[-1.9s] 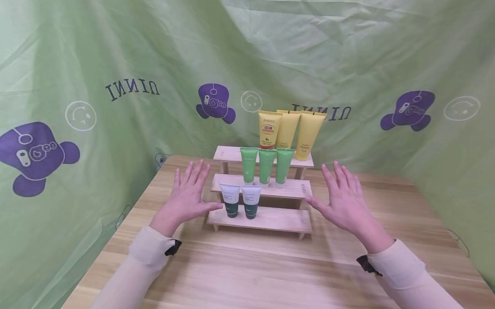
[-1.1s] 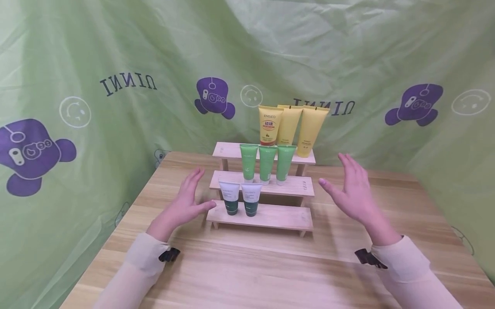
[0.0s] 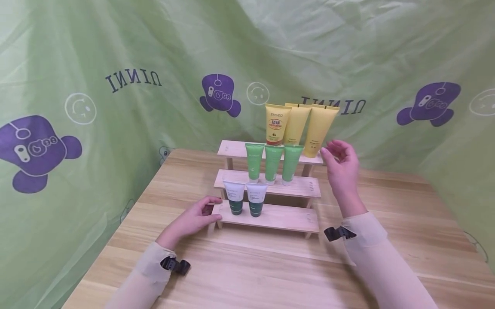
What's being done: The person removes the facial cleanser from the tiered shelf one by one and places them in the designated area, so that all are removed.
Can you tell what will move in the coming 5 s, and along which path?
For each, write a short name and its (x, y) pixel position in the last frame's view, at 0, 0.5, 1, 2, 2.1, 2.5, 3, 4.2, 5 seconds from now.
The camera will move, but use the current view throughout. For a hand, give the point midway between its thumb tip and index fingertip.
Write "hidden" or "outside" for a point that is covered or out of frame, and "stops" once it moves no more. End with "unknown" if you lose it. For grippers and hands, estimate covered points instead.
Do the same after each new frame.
plain yellow cleanser tube: (319, 130) (319, 130) (319, 130) (319, 130) (322, 130) (335, 129) (346, 139) (333, 191) (329, 189)
right hand: (328, 144) (323, 142) (321, 142) (319, 141) (320, 141) (332, 142) (344, 153) (339, 196) unknown

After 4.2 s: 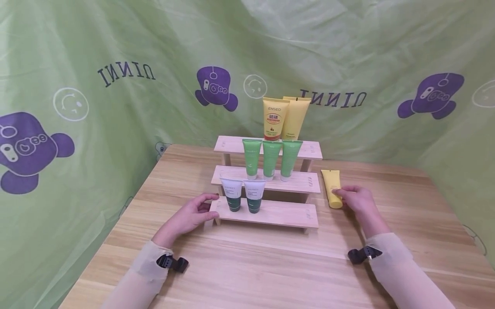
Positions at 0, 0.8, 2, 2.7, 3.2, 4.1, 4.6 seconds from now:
plain yellow cleanser tube: (294, 121) (294, 121) (294, 121) (295, 120) (295, 120) (308, 121) (323, 123)

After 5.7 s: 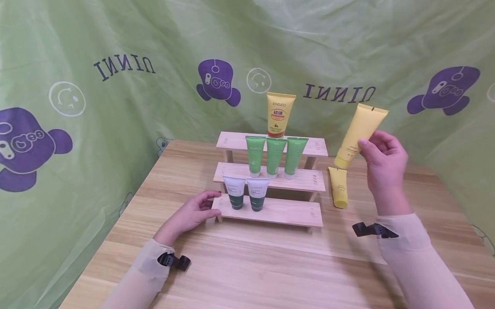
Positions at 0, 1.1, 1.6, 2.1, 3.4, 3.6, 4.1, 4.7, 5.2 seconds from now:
plain yellow cleanser tube: (359, 135) (361, 181) (358, 188) (358, 191) stops
right hand: (368, 136) (367, 176) (364, 183) (365, 185) (337, 148) (326, 136) (306, 117) (291, 109) (287, 108)

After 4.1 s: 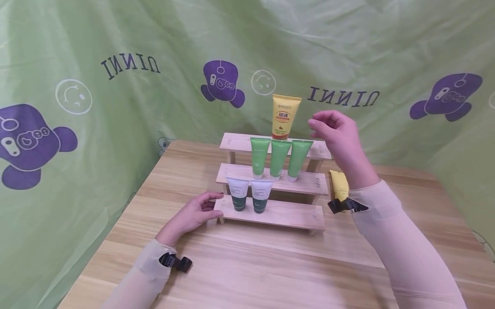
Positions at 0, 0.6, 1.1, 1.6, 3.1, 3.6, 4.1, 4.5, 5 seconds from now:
yellow cleanser tube with red label: (284, 118) (284, 118) (284, 119) (284, 118) (321, 126) (338, 133) (366, 152) (382, 168) (394, 185)
right hand: (311, 120) (296, 111) (293, 110) (292, 110) (334, 115) (355, 118) (383, 141) (400, 159) (406, 173)

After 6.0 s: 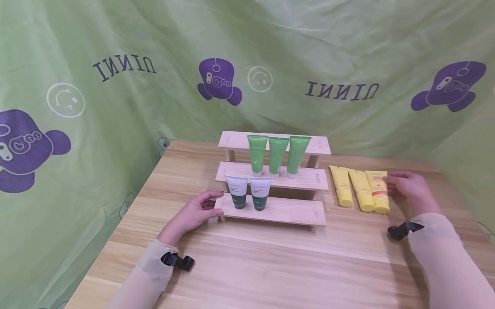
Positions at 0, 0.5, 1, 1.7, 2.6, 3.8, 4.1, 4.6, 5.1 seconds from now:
light green cleanser tube: (296, 155) (296, 155) (296, 155) (296, 155) (296, 155) (319, 157) (335, 159) (365, 159) (393, 170)
right hand: (387, 177) (394, 178) (370, 161) (314, 163) (301, 156) (325, 156) (342, 158) (371, 159) (399, 168)

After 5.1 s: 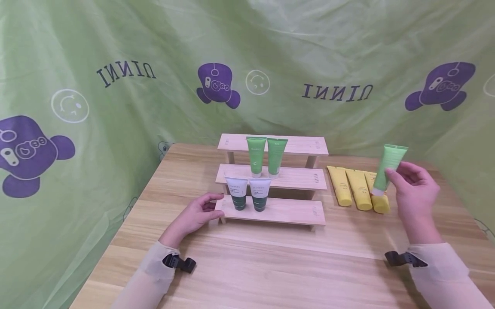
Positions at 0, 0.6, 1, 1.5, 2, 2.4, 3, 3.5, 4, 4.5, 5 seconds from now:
light green cleanser tube: (388, 168) (401, 177) (401, 182) (395, 187) (393, 192) stops
right hand: (394, 167) (410, 174) (408, 179) (401, 181) (398, 186) (403, 187) (391, 172) (334, 164) (289, 162) (283, 155) (281, 153)

